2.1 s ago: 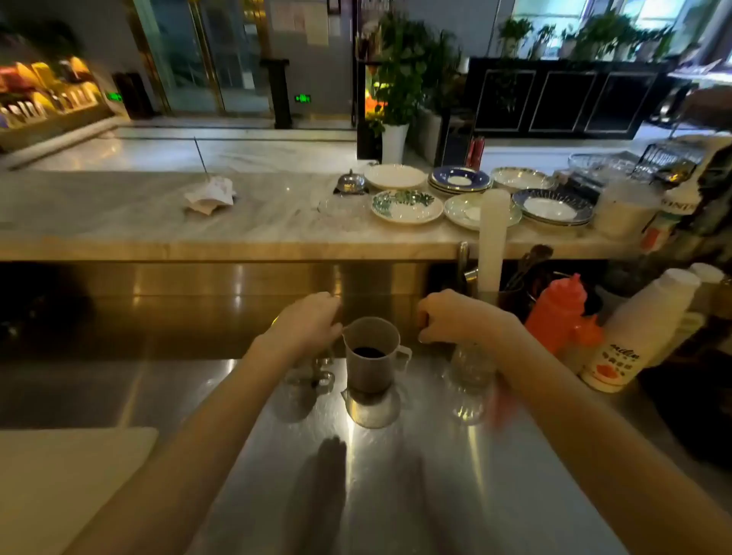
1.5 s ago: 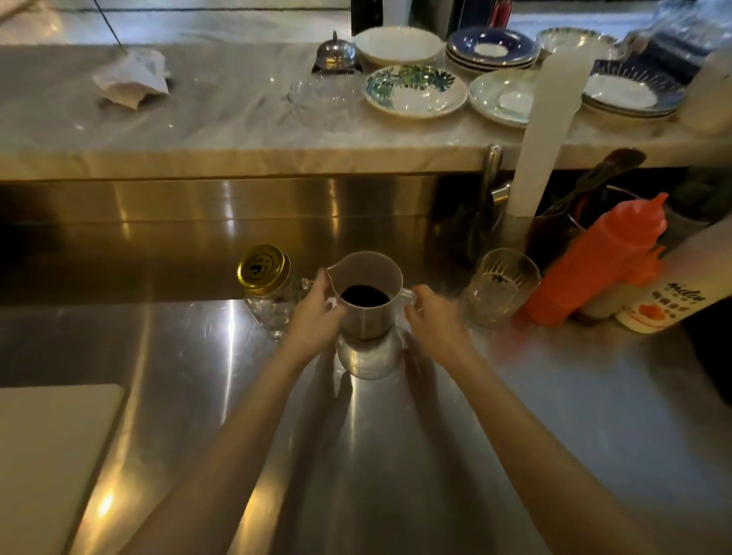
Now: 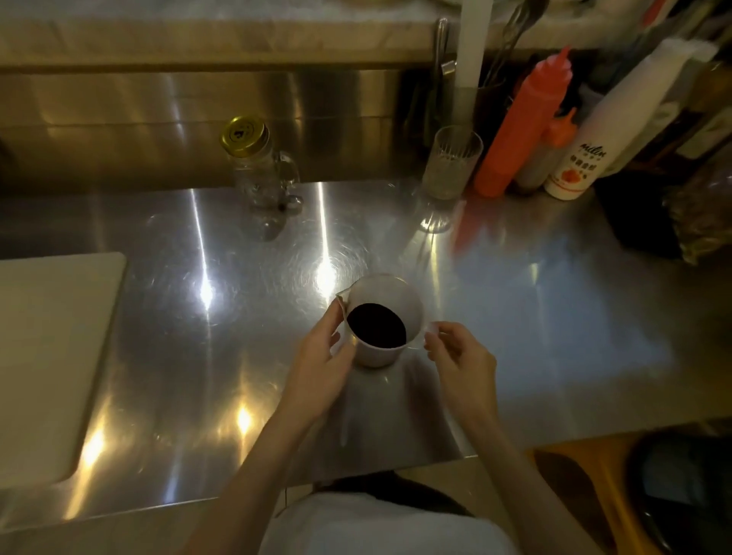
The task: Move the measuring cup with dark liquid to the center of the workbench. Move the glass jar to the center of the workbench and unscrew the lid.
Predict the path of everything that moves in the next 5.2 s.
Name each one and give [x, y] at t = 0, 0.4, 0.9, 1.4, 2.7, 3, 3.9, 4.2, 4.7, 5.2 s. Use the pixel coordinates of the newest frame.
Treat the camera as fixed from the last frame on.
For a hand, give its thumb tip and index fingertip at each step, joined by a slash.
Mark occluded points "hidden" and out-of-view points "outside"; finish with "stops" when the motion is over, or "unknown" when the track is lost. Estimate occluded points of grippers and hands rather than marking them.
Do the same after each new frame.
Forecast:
glass jar with handle: [258, 174] [258, 174] [258, 174] [258, 174] [247, 231] [255, 300] [269, 332] [259, 330] [266, 316] [267, 314]
gold metal jar lid: [245, 135] [245, 135] [245, 135] [245, 135] [233, 187] [238, 260] [256, 299] [237, 301] [257, 231] [309, 268]
left hand: [356, 335]/[367, 284] [341, 333]/[349, 285] [279, 228]/[277, 204] [242, 188]/[210, 160] [241, 239]/[227, 205] [252, 306]/[241, 286] [277, 343]/[227, 294] [295, 338]/[242, 279] [293, 332]/[248, 286] [294, 334]/[244, 290]
right hand: [430, 332]/[428, 326] [444, 339]/[431, 322] [393, 232]/[386, 218] [296, 171]/[296, 137] [285, 223]/[285, 208] [290, 285]/[289, 271] [310, 320]/[294, 282] [240, 342]/[216, 258] [264, 269]/[244, 209] [317, 291]/[297, 242]

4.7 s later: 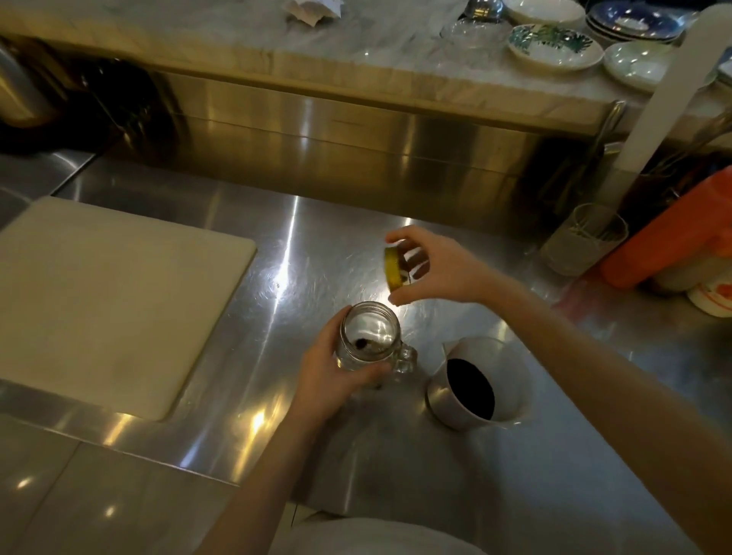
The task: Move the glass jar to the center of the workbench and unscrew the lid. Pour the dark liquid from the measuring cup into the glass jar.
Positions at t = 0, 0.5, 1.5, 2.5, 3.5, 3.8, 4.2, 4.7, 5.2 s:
translucent plastic measuring cup: [477, 385] [477, 385] [477, 385] [477, 385] [474, 384] [482, 370] [490, 352] [512, 313] [563, 192]
glass jar with handle: [369, 343] [369, 342] [373, 344] [392, 347] [391, 350] [393, 351] [392, 351] [403, 327] [434, 274]
gold metal jar lid: [396, 268] [415, 309] [431, 324] stops
left hand: [391, 368]/[358, 308] [390, 370]/[353, 310] [377, 378]/[333, 326] [407, 376]/[382, 305] [408, 379]/[382, 312] [365, 352]/[375, 311] [361, 322]/[368, 342] [375, 285]/[382, 306] [411, 215]/[393, 253]
right hand: [385, 301]/[381, 240] [413, 331]/[406, 278] [387, 252]/[363, 306] [438, 270]/[404, 321] [521, 388]/[512, 425] [534, 366]/[536, 403] [527, 344]/[528, 374] [567, 280]/[570, 311] [613, 100]/[634, 160]

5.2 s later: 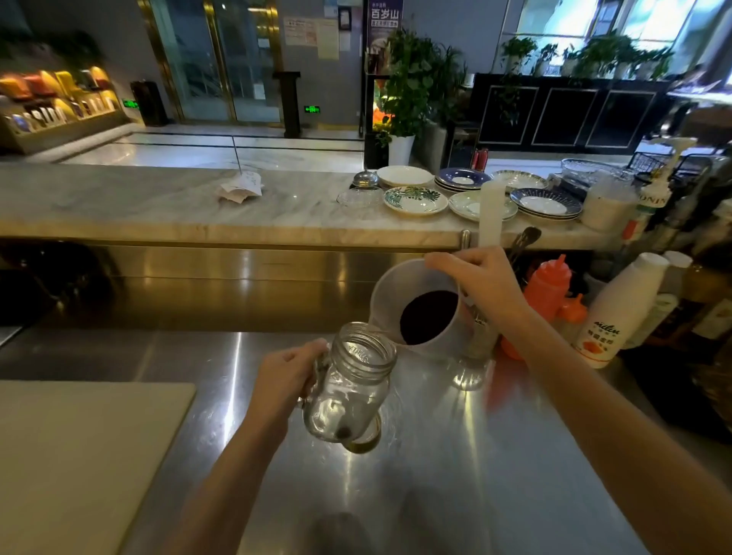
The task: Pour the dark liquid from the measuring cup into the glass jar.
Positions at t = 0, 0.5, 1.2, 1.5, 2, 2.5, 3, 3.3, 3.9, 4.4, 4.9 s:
translucent plastic measuring cup: [421, 308] [402, 312] [407, 304] [404, 309] [408, 306] [404, 309] [404, 312] [406, 310] [406, 314] [408, 313] [413, 319]
glass jar with handle: [349, 385] [368, 397] [385, 386] [383, 389] [384, 387] [385, 388] [386, 389] [387, 388] [386, 389] [389, 390] [394, 391]
left hand: [324, 340]/[312, 374] [343, 350]/[330, 399] [359, 346]/[358, 395] [357, 349]/[352, 397] [358, 348]/[353, 396] [359, 351]/[356, 399] [357, 353]/[354, 400] [357, 353]/[360, 395] [359, 355]/[362, 397] [361, 355]/[366, 396] [365, 357]/[366, 401]
right hand: [425, 253]/[447, 286] [371, 263]/[416, 276] [376, 260]/[427, 264] [373, 265]/[419, 272] [371, 262]/[421, 271] [369, 263]/[413, 276] [369, 265]/[416, 277] [370, 263]/[413, 277] [372, 267]/[416, 279] [373, 268]/[418, 280] [379, 274]/[425, 286]

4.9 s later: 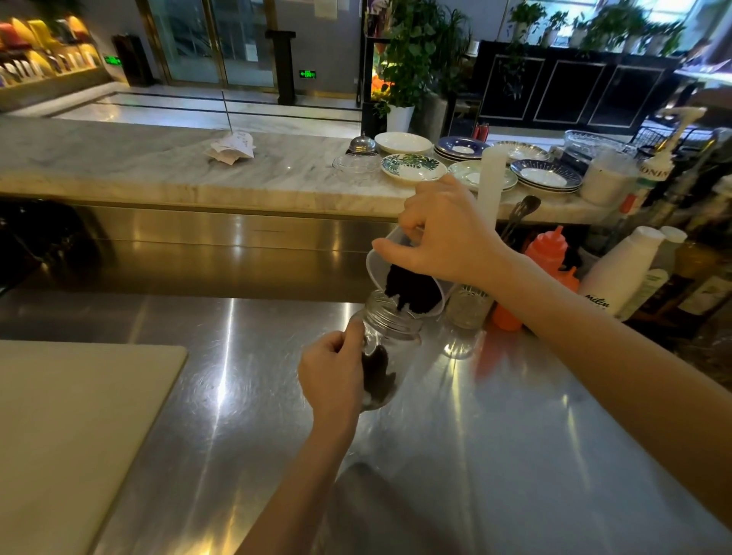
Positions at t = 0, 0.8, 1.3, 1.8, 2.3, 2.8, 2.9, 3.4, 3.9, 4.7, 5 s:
translucent plastic measuring cup: [408, 279] [405, 278] [407, 276] [405, 273] [402, 266] [399, 260] [399, 261] [400, 258] [402, 256] [396, 255] [394, 256]
left hand: [359, 318]/[359, 361] [361, 319]/[370, 353] [360, 319]/[372, 353] [361, 317]/[371, 351] [358, 315]/[367, 347] [357, 314]/[368, 346] [358, 314]/[369, 346] [356, 314]/[363, 350] stops
right hand: [375, 232]/[423, 244] [371, 232]/[413, 247] [370, 233]/[411, 248] [369, 229]/[409, 244] [365, 229]/[405, 243] [361, 225]/[403, 241] [360, 228]/[404, 242] [361, 228]/[406, 243] [361, 225]/[406, 240] [354, 227]/[401, 241] [354, 230]/[398, 245]

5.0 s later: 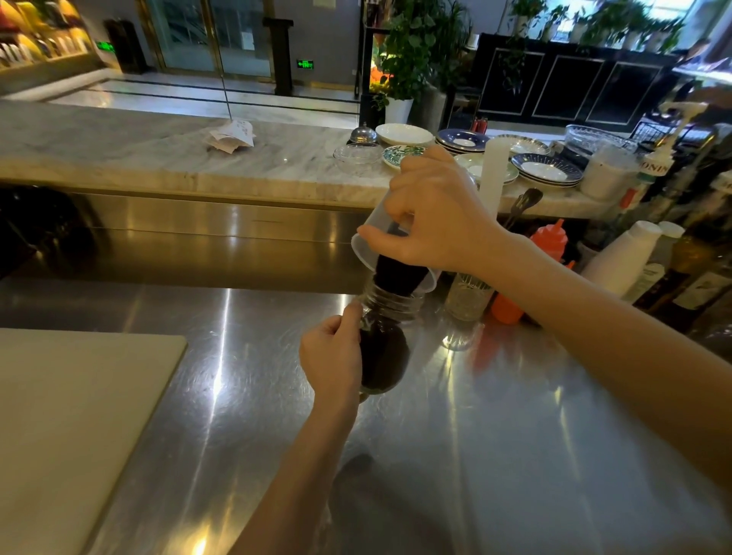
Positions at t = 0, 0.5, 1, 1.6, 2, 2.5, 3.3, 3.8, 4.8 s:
translucent plastic measuring cup: [400, 245] [402, 248] [401, 241] [403, 236] [406, 230] [408, 230] [396, 183] [406, 210] [400, 372]
glass jar with handle: [385, 336] [386, 338] [386, 336] [386, 336] [387, 336] [389, 336] [387, 312] [385, 320] [334, 420]
left hand: [358, 302]/[367, 338] [360, 304]/[369, 340] [360, 304]/[371, 335] [358, 303]/[370, 341] [359, 302]/[373, 340] [361, 304]/[371, 339] [363, 269]/[373, 314] [357, 283]/[366, 322] [303, 400]/[314, 399]
right hand: [360, 218]/[404, 234] [363, 223]/[406, 236] [357, 223]/[399, 236] [357, 224]/[400, 237] [357, 227]/[399, 240] [360, 227]/[404, 241] [371, 220]/[415, 225] [383, 206]/[431, 223] [428, 356]/[429, 381]

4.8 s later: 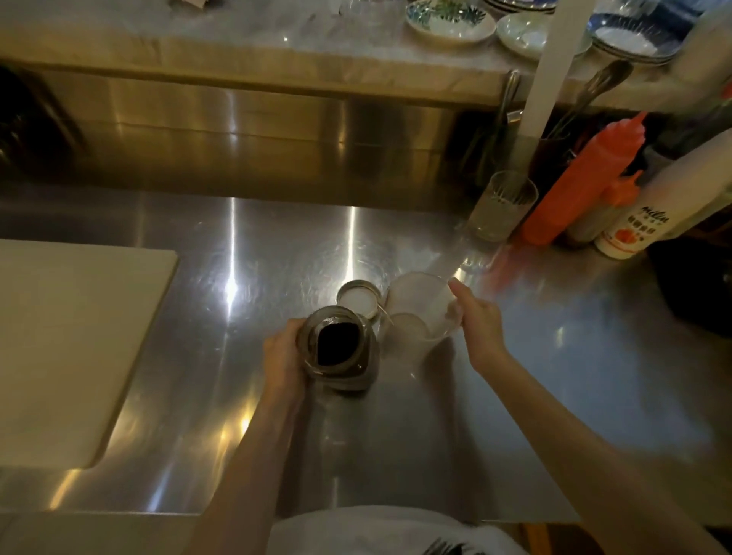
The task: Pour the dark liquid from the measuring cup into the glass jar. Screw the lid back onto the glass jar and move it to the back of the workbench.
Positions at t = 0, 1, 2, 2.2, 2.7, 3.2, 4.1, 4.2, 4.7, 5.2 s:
glass jar with handle: [340, 349] [345, 345] [337, 366] [338, 368] [338, 369] [336, 375] [337, 375] stops
gold metal jar lid: [359, 301] [359, 297] [333, 343] [337, 346] [333, 348] [332, 350] [329, 350] [330, 349] [333, 353] [339, 353]
left hand: [306, 326]/[318, 328] [324, 358]/[328, 308] [354, 385]/[334, 306] [354, 387]/[334, 309] [354, 386]/[338, 309] [356, 388]/[342, 313] [358, 389]/[342, 313] stops
right hand: [449, 282]/[447, 309] [328, 320]/[352, 295] [338, 368]/[338, 297] [343, 369]/[345, 292] [324, 363]/[351, 311] [314, 363]/[369, 318] [322, 362]/[333, 301] [318, 360]/[334, 288] [341, 376]/[384, 327] [338, 374]/[341, 294]

